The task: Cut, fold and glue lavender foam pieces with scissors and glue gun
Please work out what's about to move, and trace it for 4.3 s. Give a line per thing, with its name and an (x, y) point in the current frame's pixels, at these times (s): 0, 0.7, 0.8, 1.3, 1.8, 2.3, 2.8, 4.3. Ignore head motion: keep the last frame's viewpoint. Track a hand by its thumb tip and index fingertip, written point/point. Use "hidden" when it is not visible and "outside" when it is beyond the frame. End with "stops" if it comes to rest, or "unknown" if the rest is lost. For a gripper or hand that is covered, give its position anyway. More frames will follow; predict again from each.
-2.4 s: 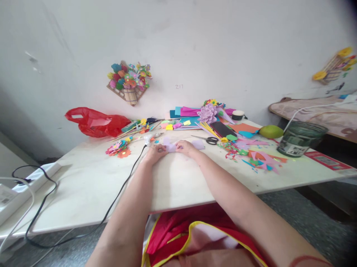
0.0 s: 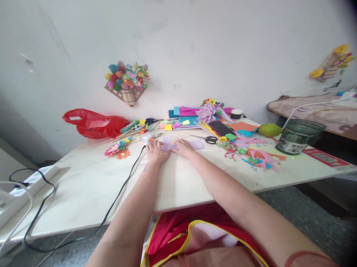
lavender foam sheet: (172, 147) (173, 147) (173, 147) (173, 147) (176, 148) (177, 148) (174, 145) (179, 143)
white corded glue gun: (147, 138) (147, 138) (147, 138) (147, 138) (147, 138) (146, 139) (145, 141) (187, 122)
left hand: (170, 150)/(163, 144) (166, 150)/(160, 144) (164, 150)/(158, 144) (161, 150)/(157, 140) (150, 148)/(145, 144) (148, 147)/(146, 148) (147, 142)/(146, 145) (168, 138)/(168, 133)
right hand: (172, 150)/(173, 144) (173, 150)/(172, 143) (173, 150)/(172, 143) (180, 149)/(179, 143) (183, 151)/(184, 150) (183, 152)/(184, 151) (174, 147)/(177, 147) (183, 128)/(191, 121)

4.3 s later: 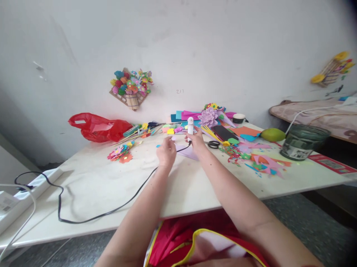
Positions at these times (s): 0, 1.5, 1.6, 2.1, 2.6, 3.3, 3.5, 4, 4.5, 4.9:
lavender foam sheet: (182, 148) (176, 158) stops
white corded glue gun: (191, 127) (189, 134) (189, 134) (190, 136) (191, 137) (192, 138) (191, 138) (191, 139) (189, 140) (192, 138)
left hand: (171, 142)/(171, 137) (170, 158)/(175, 151) (170, 157)/(174, 151) (168, 153)/(171, 152) stops
right hand: (186, 133)/(194, 126) (184, 140)/(184, 137) (183, 140)/(184, 139) (184, 140)/(186, 143) (185, 139)/(188, 146) (185, 140)/(189, 147) (185, 140)/(189, 146) (184, 140)/(188, 146) (181, 142)/(187, 147) (185, 140)/(188, 146)

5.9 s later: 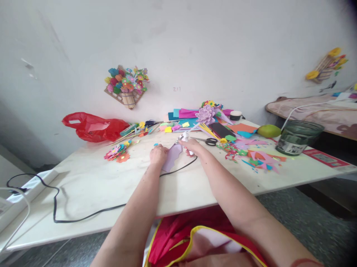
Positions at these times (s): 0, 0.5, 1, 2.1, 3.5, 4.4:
left hand: (167, 151)/(169, 150) (160, 157)/(160, 156) (162, 154)/(163, 154) (162, 152)/(164, 152) (163, 152)/(163, 151) (161, 154)/(161, 154)

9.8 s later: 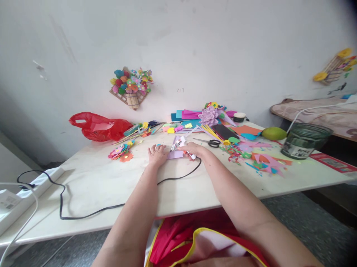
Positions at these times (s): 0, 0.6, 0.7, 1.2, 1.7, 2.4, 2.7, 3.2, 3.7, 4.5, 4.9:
lavender foam sheet: (176, 151) (177, 152) (177, 152) (177, 152) (178, 152) (178, 152) (178, 152) (178, 154) (179, 155) (180, 155) (181, 158)
left hand: (167, 152)/(166, 146) (170, 152)/(166, 146) (170, 153)/(166, 146) (169, 154)/(168, 146) (175, 153)/(172, 148) (168, 151)/(168, 146) (170, 153)/(168, 153) (171, 156)/(167, 148) (173, 159)/(172, 150) (177, 155)/(175, 150) (174, 154)/(174, 155)

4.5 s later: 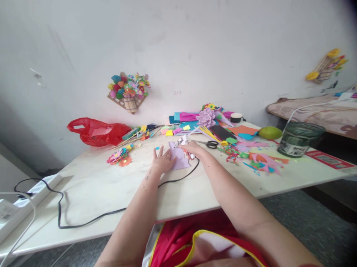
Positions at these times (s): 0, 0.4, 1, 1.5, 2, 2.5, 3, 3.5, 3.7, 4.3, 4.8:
left hand: (176, 157)/(174, 153) (172, 156)/(173, 157) (177, 157)/(174, 154) (176, 155)/(175, 156) (173, 154)/(173, 153) (177, 155)/(174, 153) (173, 154)/(171, 148) (172, 153)/(173, 149) (170, 153)/(171, 147) (168, 154)/(169, 144) (169, 153)/(165, 145)

